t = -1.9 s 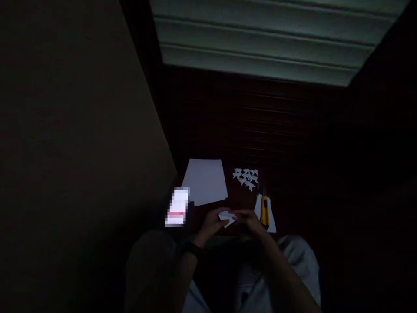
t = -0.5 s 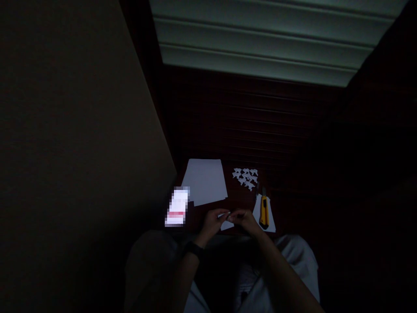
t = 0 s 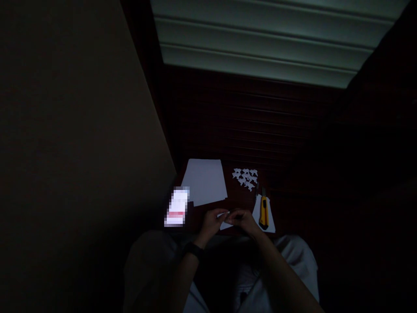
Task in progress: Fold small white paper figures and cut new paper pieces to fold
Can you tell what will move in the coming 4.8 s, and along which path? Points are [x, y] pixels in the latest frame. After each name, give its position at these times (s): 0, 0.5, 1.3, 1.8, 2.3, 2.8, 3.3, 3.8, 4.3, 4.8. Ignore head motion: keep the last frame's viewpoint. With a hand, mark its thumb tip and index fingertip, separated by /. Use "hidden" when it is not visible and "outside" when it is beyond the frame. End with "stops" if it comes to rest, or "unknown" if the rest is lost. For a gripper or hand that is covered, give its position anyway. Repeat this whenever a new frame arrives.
right hand: [230, 222]/[230, 219] [231, 222]/[232, 220] [231, 212]/[232, 215] stops

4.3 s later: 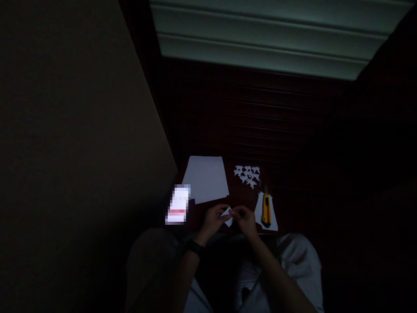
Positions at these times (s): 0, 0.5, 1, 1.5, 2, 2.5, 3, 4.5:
left hand: [231, 215]/[230, 207] [231, 217]/[229, 209] [228, 214]/[229, 213] [228, 211]/[228, 215] [228, 211]/[228, 215] [229, 211]/[228, 215] [229, 212]/[229, 216] [229, 211]/[224, 205]
right hand: [233, 210]/[234, 212] [232, 210]/[233, 212] [233, 212]/[233, 213] [232, 212]/[232, 209] [229, 218]/[232, 209] [231, 216]/[233, 208] [228, 220]/[228, 208] [231, 207]/[231, 207]

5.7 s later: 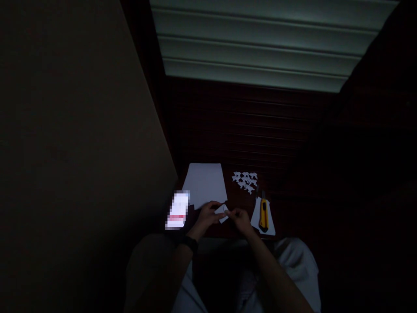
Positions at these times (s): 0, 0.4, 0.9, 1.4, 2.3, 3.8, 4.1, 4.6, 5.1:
small folded white paper: [222, 213] [225, 215] [225, 211] [227, 207] [224, 207] [229, 216] [229, 220] [228, 225] [228, 224]
left hand: [225, 214]/[221, 206] [225, 214]/[223, 207] [228, 218]/[220, 203] [228, 211]/[220, 202] [223, 211]/[222, 210] [224, 215]/[225, 217] [225, 217]/[227, 220] [225, 215]/[225, 217] [224, 215]/[226, 216]
right hand: [229, 212]/[231, 217] [231, 212]/[233, 209] [232, 211]/[233, 207] [235, 209]/[236, 206] [232, 212]/[232, 210] [228, 221]/[226, 219] [229, 225]/[226, 220] [226, 228]/[225, 226] [226, 222]/[226, 220]

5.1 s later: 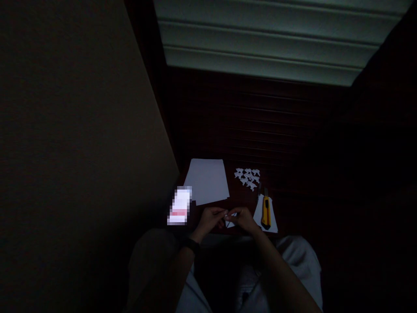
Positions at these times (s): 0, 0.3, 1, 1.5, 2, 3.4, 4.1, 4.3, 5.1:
small folded white paper: [230, 220] [230, 219] [231, 211] [232, 210] [234, 208] [232, 212] stops
left hand: [227, 212]/[228, 213] [226, 210]/[228, 212] [227, 212]/[229, 207] [228, 209]/[228, 205] [230, 207]/[231, 202] [230, 208]/[230, 204] stops
right hand: [228, 218]/[228, 217] [228, 218]/[228, 215] [231, 209]/[230, 204] [232, 208]/[231, 201] [236, 206]/[234, 199] [236, 208]/[234, 203] stops

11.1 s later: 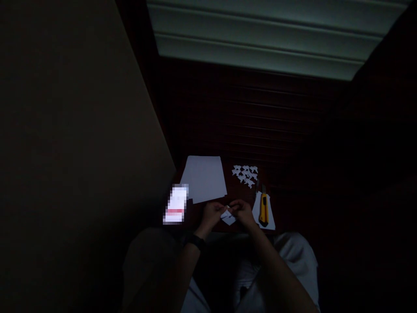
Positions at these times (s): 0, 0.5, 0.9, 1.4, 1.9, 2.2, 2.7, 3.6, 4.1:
small folded white paper: [227, 217] [228, 219] [229, 220] [231, 222] [232, 223] [232, 223] [231, 223] [224, 209] [223, 213]
left hand: [227, 207]/[226, 210] [228, 207]/[227, 211] [228, 208]/[226, 213] [231, 209]/[230, 215] [233, 210]/[234, 212] [233, 210]/[235, 212] [232, 210]/[235, 207] [219, 204]/[218, 210] [223, 208]/[223, 210]
right hand: [230, 210]/[231, 205] [229, 211]/[232, 205] [229, 213]/[231, 206] [229, 221]/[226, 206] [231, 218]/[227, 207] [230, 218]/[227, 206] [230, 218]/[226, 207] [227, 213]/[228, 201] [227, 215]/[227, 204]

